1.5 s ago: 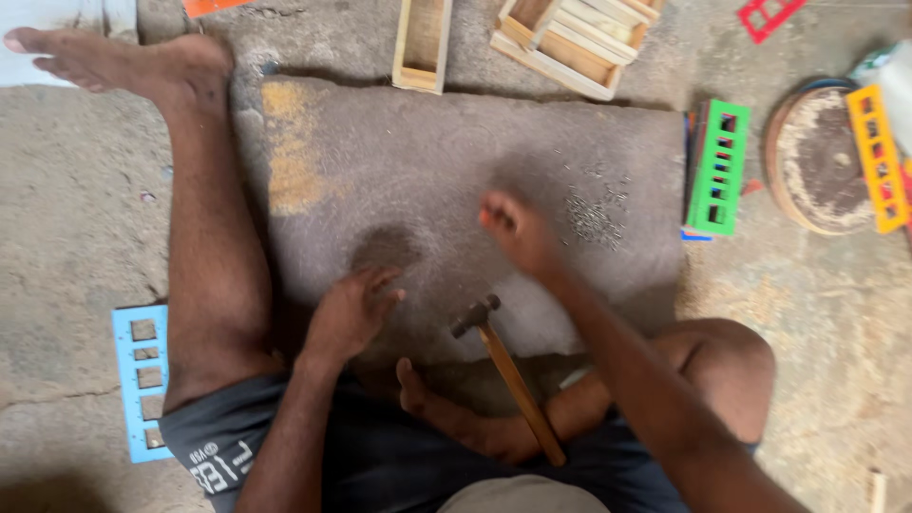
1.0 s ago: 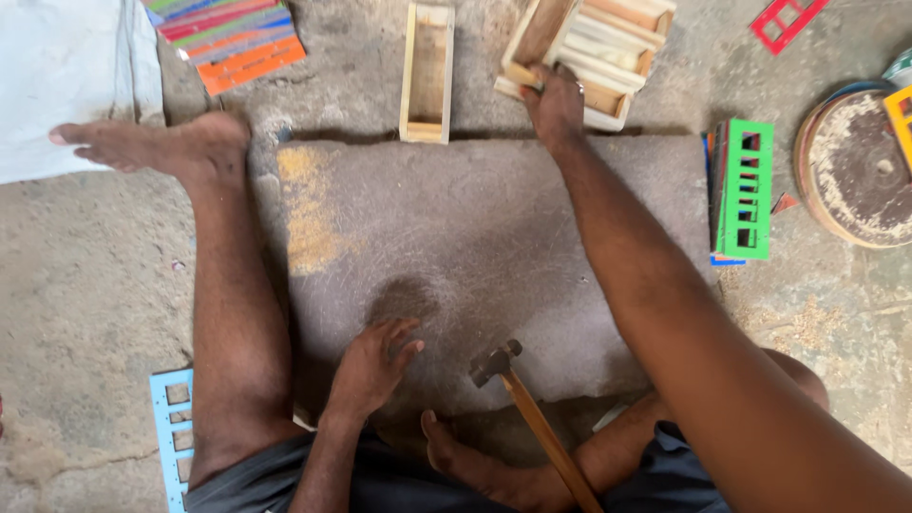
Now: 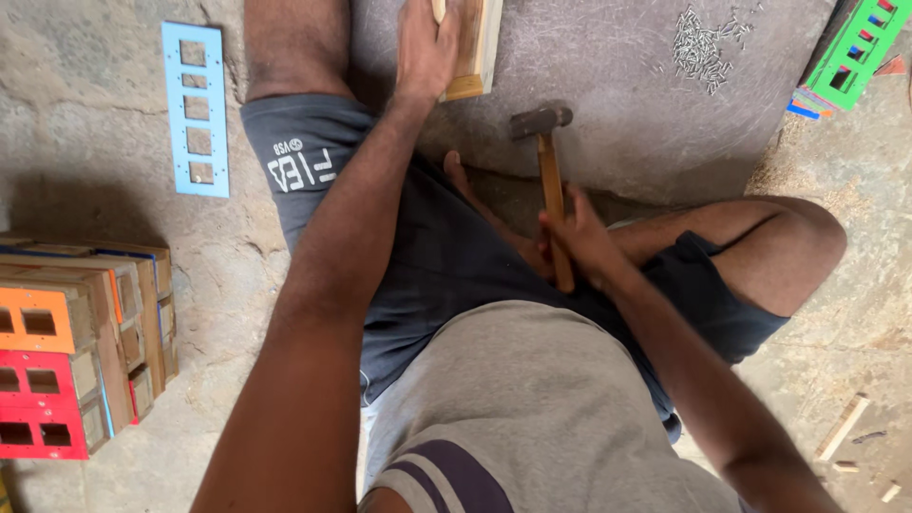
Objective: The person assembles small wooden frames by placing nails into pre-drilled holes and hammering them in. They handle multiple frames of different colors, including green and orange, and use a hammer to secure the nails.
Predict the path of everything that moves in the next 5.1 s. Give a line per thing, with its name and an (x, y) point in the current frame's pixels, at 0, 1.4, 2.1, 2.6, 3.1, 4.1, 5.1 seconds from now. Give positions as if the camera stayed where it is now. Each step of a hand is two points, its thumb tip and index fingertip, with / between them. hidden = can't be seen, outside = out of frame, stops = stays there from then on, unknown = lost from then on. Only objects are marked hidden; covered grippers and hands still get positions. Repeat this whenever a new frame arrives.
wooden-handled hammer: (550, 185) (604, 177) (623, 147) (583, 180) (591, 198) stops
rectangular wooden frame: (467, 40) (479, 70) (574, 15) (448, 52) (463, 66) (503, 68) (481, 39)
green plate with cut-outs: (864, 46) (864, 46) (864, 46) (864, 46) (869, 23) (541, 43) (478, 27)
left hand: outside outside outside (377, 39)/(355, 37) (401, 65)/(375, 58) (439, 68)/outside (408, 63)/(404, 26)
right hand: (541, 203)/(566, 171) (592, 208)/(611, 179) (601, 205)/(634, 164) (571, 222)/(591, 187) (874, 37)/(898, 43) (603, 119)/(615, 61) (550, 69)/(564, 41)

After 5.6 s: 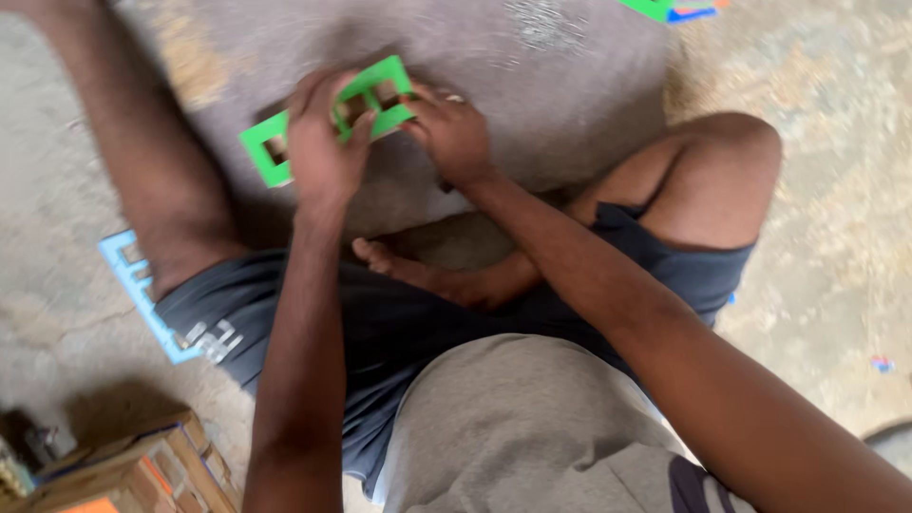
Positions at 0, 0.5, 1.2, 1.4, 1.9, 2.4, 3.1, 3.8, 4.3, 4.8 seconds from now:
wooden-handled hammer: (507, 213) (507, 213) (507, 213) (507, 213) (507, 213) (451, 142) (462, 128) (475, 117) (430, 121) (518, 177)
rectangular wooden frame: (333, 125) (330, 131) (338, 125) (335, 127) (337, 133) (332, 130) (337, 125) (343, 121) (346, 128) (370, 92)
green plate with cut-outs: (329, 120) (330, 119) (330, 120) (328, 121) (333, 128) (328, 126) (333, 121) (349, 138) (351, 140) (365, 86)
left hand: (371, 117)/(352, 74) (499, 57)/(497, 54) (341, 106)/(331, 84) (386, 114)/(384, 101) (399, 128)/(393, 115) (398, 124)/(393, 114) (394, 128)/(363, 67) (356, 155)/(339, 110) (360, 158)/(340, 110) (377, 141)/(331, 61)
right hand: (399, 125)/(403, 98) (411, 117)/(410, 92) (402, 123)/(409, 97) (404, 124)/(410, 94) (464, 194)/(473, 133) (461, 172)/(466, 129) (477, 175)/(484, 149) (479, 168)/(494, 103) (452, 160)/(445, 86) (517, 208)/(526, 163)

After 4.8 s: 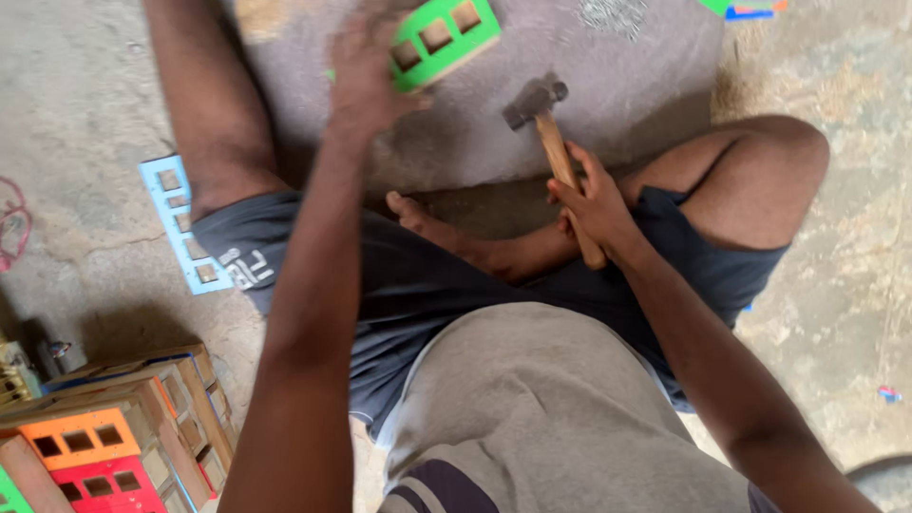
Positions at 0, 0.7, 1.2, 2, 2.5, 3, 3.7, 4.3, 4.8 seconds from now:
wooden-handled hammer: (557, 157) (546, 59) (547, 174) (542, 182) (554, 209) (542, 181) (497, 164) (472, 110) (421, 118)
left hand: (424, 103)/(394, 15) (376, 122)/(342, 47) (480, 59)/(470, 12) (562, 47)/(559, 35) (591, 24)/(587, 27) (331, 111)/(333, 101) (391, 101)/(387, 93) (389, 121)/(356, 66) (377, 115)/(354, 60)
right hand: (552, 187)/(566, 145) (538, 101)/(553, 76) (523, 187)/(538, 154) (507, 179)/(524, 149) (510, 170)/(521, 135) (513, 166)/(525, 134) (505, 200)/(517, 195) (492, 165)/(497, 141) (461, 161)/(464, 131)

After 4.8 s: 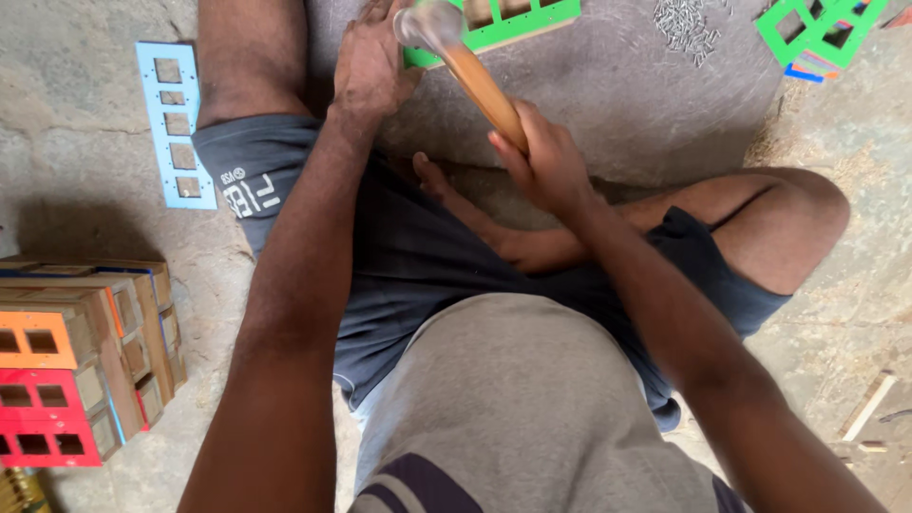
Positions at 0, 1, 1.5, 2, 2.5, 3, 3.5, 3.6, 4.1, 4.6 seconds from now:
wooden-handled hammer: (477, 86) (535, 183) (535, 183) (562, 132) (538, 147) (549, 107) (584, 115) (585, 103) (578, 98) (571, 84)
rectangular wooden frame: (496, 26) outside (457, 26) (444, 17) (444, 17) (444, 17) (444, 17) (444, 17) (443, 22) (435, 25)
green plate with cut-outs: (494, 19) outside (457, 22) (443, 12) (443, 12) (443, 12) (443, 12) (443, 12) (442, 17) (435, 21)
left hand: (419, 69)/(413, 2) outside (418, 0)/outside (635, 23)/outside (654, 4)/(649, 2) (485, 26)/(488, 12) outside outside/(470, 6) (498, 40)/(501, 29) (501, 38)/(503, 23)
right hand: (502, 141)/(511, 112) (542, 95)/(558, 61) (559, 169)/(585, 134) (536, 142)/(543, 141) (519, 145)/(534, 131) (521, 136)/(539, 128) (591, 118)/(567, 133) (587, 126)/(564, 132) (564, 150)/(571, 155) (564, 143)/(575, 119)

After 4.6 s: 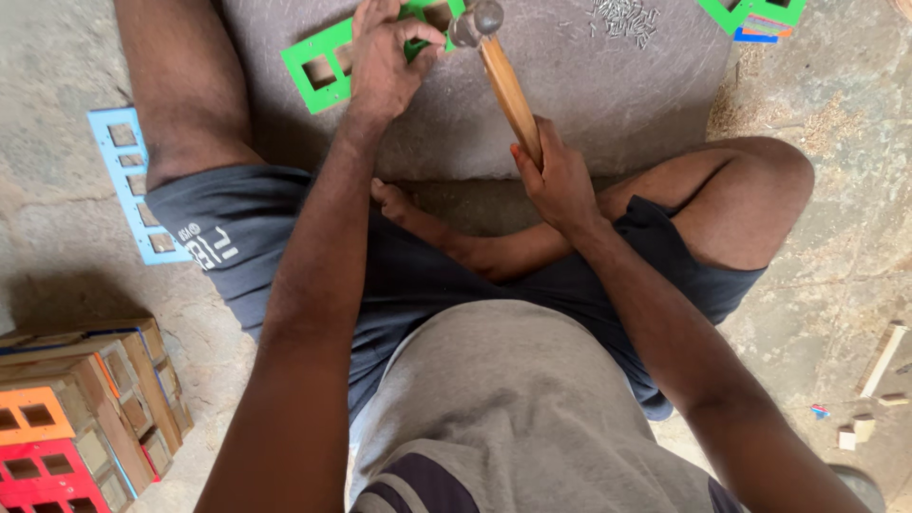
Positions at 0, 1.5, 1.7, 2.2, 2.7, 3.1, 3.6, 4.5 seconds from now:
wooden-handled hammer: (509, 91) (573, 139) (529, 176) (517, 156) (511, 151) (505, 159) (492, 154) (467, 92)
rectangular wooden frame: (370, 51) (398, 45) (425, 28) (425, 28) (425, 28) (425, 28) (429, 20) (434, 36)
green plate with cut-outs: (369, 47) (397, 42) (424, 24) (424, 24) (424, 24) (424, 24) (428, 15) (433, 31)
left hand: (440, 52)/(439, 37) (448, 58)/outside (532, 39)/outside (494, 37)/(501, 23) (302, 50)/(308, 37) (307, 31)/(316, 26) (388, 81)/(387, 71) (396, 87)/(394, 75)
right hand: (515, 148)/(523, 122) (549, 182)/(553, 190) (516, 204)/(524, 217) (505, 186)/(512, 195) (519, 159)/(499, 162) (503, 167)/(496, 169) (490, 181)/(501, 186) (482, 149)/(493, 127)

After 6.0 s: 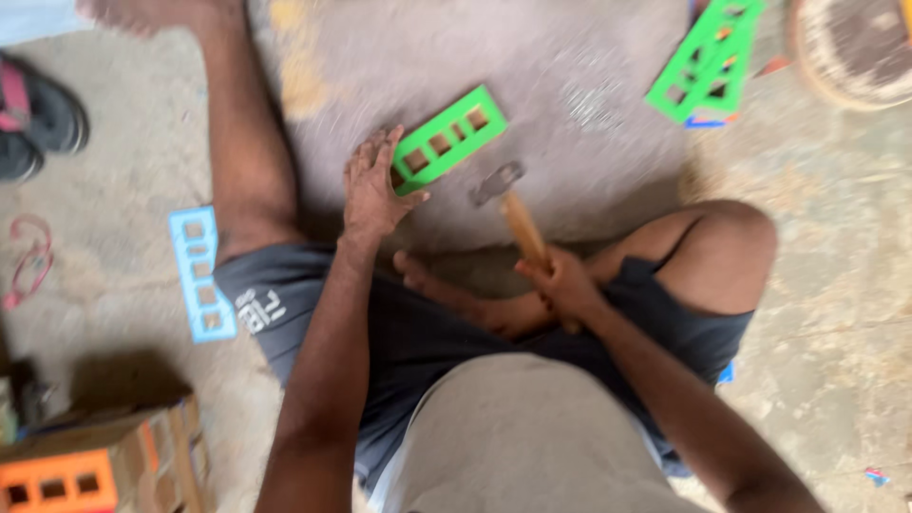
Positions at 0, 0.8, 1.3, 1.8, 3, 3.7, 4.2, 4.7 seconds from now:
wooden-handled hammer: (524, 235) (513, 222) (513, 217) (504, 223) (498, 249) (498, 249) (494, 245) (505, 195)
rectangular wooden frame: (439, 145) outside outside outside stops
green plate with cut-outs: (437, 141) outside outside outside stops
pale rectangular wooden frame: hidden hidden hidden hidden (471, 42) (424, 158) (391, 141) (397, 150)
left hand: (422, 201)/(400, 130) outside outside (346, 155)/(342, 131) (325, 157)/(325, 158) (354, 151)/(343, 143) (377, 92)/(358, 86) (377, 108)/(362, 106)
right hand: (516, 267)/(527, 266) (524, 253)/(535, 236) (520, 244)/(547, 229) (533, 253)/(516, 239) (507, 84)/(498, 71) (650, 160)/(657, 156) (504, 274)/(513, 230) (529, 240)/(561, 185)

